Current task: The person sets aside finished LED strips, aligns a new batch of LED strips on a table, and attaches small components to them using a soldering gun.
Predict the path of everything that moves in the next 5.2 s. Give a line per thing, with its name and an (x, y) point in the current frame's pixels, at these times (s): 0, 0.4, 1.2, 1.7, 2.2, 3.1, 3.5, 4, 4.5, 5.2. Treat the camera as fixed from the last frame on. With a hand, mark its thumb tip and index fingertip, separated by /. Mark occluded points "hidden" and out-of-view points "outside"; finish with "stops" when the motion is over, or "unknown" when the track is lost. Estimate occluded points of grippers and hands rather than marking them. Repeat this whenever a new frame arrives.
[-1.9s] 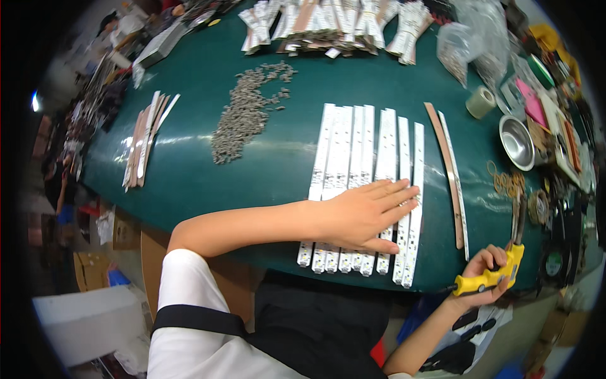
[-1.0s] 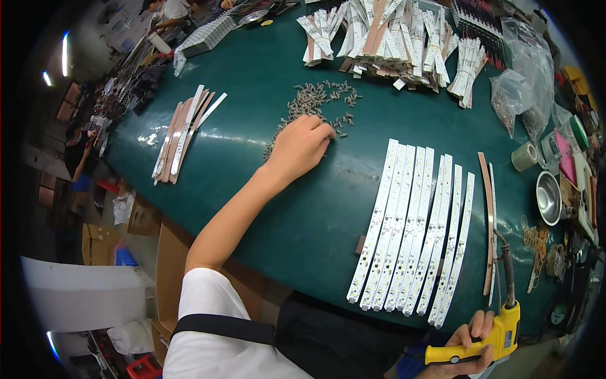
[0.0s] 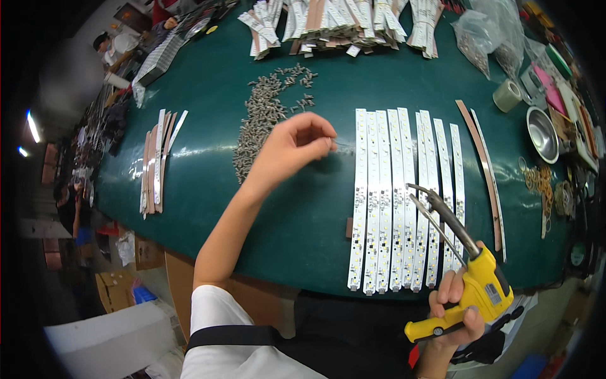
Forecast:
yellow soldering gun: (483, 282) (461, 279) (431, 270) (423, 263) (426, 265) (423, 265) (419, 267) (425, 266) (423, 265) (438, 268)
small gray component: (334, 146) (348, 172) (354, 184) (358, 184) (359, 184) (358, 184) (357, 185) (358, 185) (357, 181) (356, 177)
left hand: (329, 142)/(330, 136) (344, 176)/(345, 170) (346, 185)/(349, 179) stops
right hand: (473, 310)/(477, 245) (449, 306)/(453, 242) (408, 295)/(428, 241) (395, 289)/(422, 235) (397, 291)/(425, 238) (394, 291)/(420, 239) (391, 292)/(413, 246) (393, 294)/(419, 242) (393, 289)/(422, 237) (409, 288)/(437, 239)

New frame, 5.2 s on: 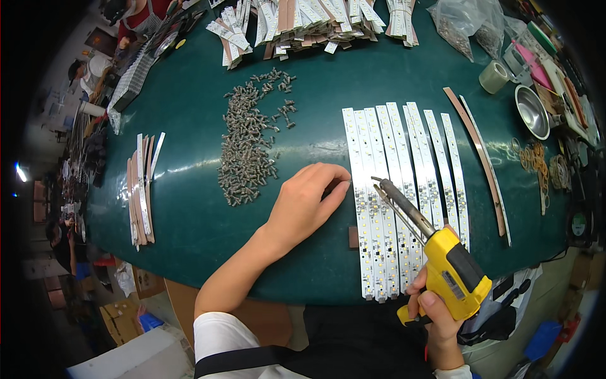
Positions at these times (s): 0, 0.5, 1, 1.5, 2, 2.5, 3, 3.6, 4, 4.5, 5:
yellow soldering gun: (449, 265) (445, 266) (443, 265) (432, 265) (429, 263) (444, 266) (432, 261) (457, 262) (438, 247) (439, 249) (460, 257)
right hand: (423, 291)/(443, 235) (419, 293)/(441, 234) (415, 294)/(439, 234) (406, 292)/(427, 236) (405, 291)/(424, 235) (420, 293)/(432, 240) (408, 290)/(424, 235) (433, 291)/(432, 242) (422, 272)/(412, 225) (420, 273)/(410, 226) (441, 291)/(428, 239)

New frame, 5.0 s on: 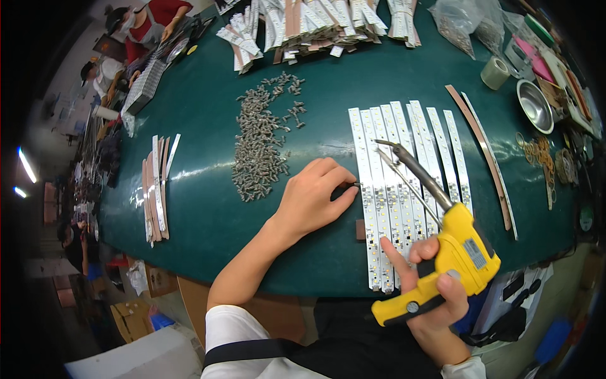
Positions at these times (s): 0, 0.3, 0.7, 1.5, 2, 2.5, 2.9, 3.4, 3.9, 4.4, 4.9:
yellow soldering gun: (463, 246) (489, 262) (493, 263) (486, 262) (485, 259) (452, 254) (450, 253) (452, 255) (455, 254) (486, 262) (489, 261)
small gray component: hidden hidden (324, 154) (388, 189) (389, 190) (378, 186) (373, 187) (375, 187) (376, 188) stops
left hand: (350, 187)/(350, 181) (295, 155)/(289, 151) (320, 159)/(315, 152) (364, 189)/(367, 184) (365, 191)/(370, 187) (362, 190)/(364, 180) (363, 191)/(365, 183) (363, 191)/(364, 184) (363, 190)/(364, 183) (310, 142)/(308, 135) (289, 131)/(286, 124)
right hand: (444, 279)/(433, 230) (473, 295)/(463, 253) (473, 296)/(464, 249) (467, 295)/(456, 248) (464, 294)/(456, 251) (428, 283)/(435, 243) (427, 282)/(432, 242) (427, 283)/(436, 241) (433, 284)/(439, 241) (464, 288)/(474, 239) (468, 287)/(474, 240)

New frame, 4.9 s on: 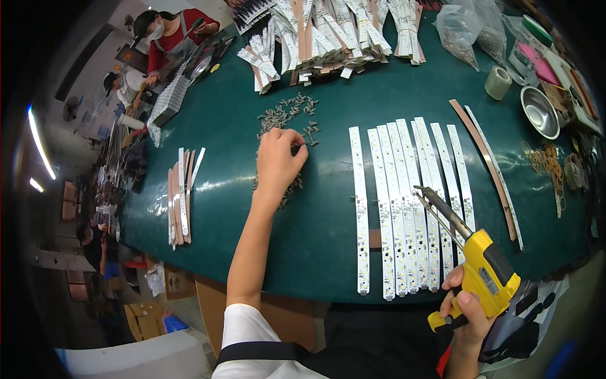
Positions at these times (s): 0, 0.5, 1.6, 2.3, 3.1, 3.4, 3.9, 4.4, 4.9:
yellow soldering gun: (486, 268) (492, 271) (483, 270) (456, 258) (477, 264) (495, 266) (504, 266) (504, 267) (504, 271)
white LED strip: (383, 212) (373, 215) stops
small gray component: (304, 144) (386, 198) (389, 196) (386, 196) (384, 195) (387, 197) (387, 197) (387, 197) hidden
small gray component: hidden hidden hidden hidden hidden hidden hidden (317, 115) (402, 187)
left hand: (302, 148)/(300, 142) (378, 203)/(381, 196) (380, 198)/(383, 194) (377, 201)/(381, 192) (377, 199)/(379, 190) (332, 153)/(332, 146) (303, 114)/(297, 109) (313, 116)/(315, 113) (395, 189)/(398, 184)
right hand: (463, 293)/(472, 248) (470, 293)/(477, 255) (461, 293)/(469, 253) (431, 284)/(450, 235) (451, 289)/(470, 240) (474, 289)/(481, 248) (484, 288)/(492, 245) (485, 288)/(492, 247) (482, 291)/(484, 256)

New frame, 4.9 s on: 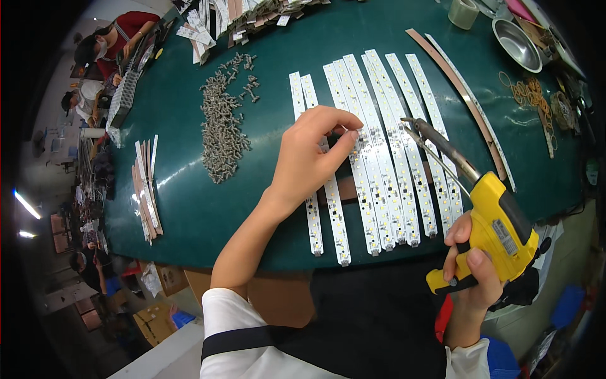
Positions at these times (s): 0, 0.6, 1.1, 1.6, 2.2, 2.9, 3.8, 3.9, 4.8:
yellow soldering gun: (498, 223) (491, 220) (494, 218) (482, 217) (483, 216) (449, 204) (458, 204) (466, 205) (501, 215)
white LED strip: (357, 159) (352, 162) (340, 161) stops
small gray component: (359, 131) (358, 137) (354, 128) (356, 133) (358, 137) (353, 136) (351, 135) (352, 136) (353, 141)
left hand: (350, 135)/(354, 128) (347, 142)/(350, 133) (346, 139)/(348, 131) (347, 141)/(350, 132) (347, 143)/(351, 138) (346, 145)/(345, 137) (346, 145)/(345, 135) (346, 145)/(345, 136) (255, 73)/(250, 72)
right hand: (474, 249)/(472, 204) (468, 248)/(465, 203) (471, 247)/(469, 200) (459, 248)/(465, 194) (458, 246)/(465, 190) (423, 236)/(436, 180) (432, 237)/(446, 179) (440, 238)/(451, 184) (481, 244)/(480, 196)

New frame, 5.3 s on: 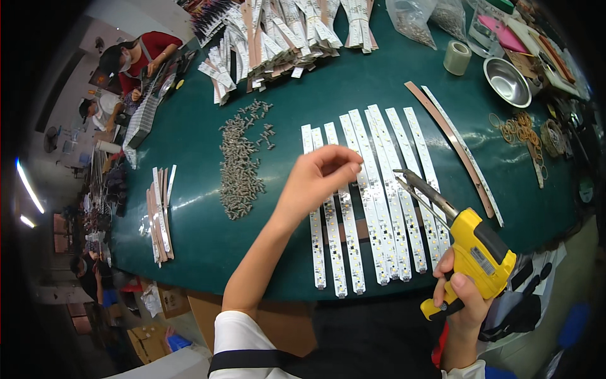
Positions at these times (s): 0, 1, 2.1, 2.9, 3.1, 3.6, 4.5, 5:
yellow soldering gun: (477, 248) (473, 244) (447, 238) (444, 236) (442, 237) (558, 226) (525, 240) (523, 239)
white LED strip: (368, 198) (354, 204) stops
small gray component: (361, 164) (370, 179) (368, 180) stops
left hand: (355, 167)/(358, 160) (361, 183)/(364, 179) (361, 187)/(361, 177) (360, 186)/(359, 179) (361, 186)/(360, 180) (363, 185)/(361, 178) (274, 106)/(273, 100) (254, 115)/(258, 112)
right hand: (457, 274)/(462, 230) (453, 270)/(457, 227) (423, 266)/(437, 216) (423, 263)/(436, 215) (422, 262)/(434, 215) (534, 257)/(542, 215) (507, 263)/(515, 217) (502, 263)/(507, 218)

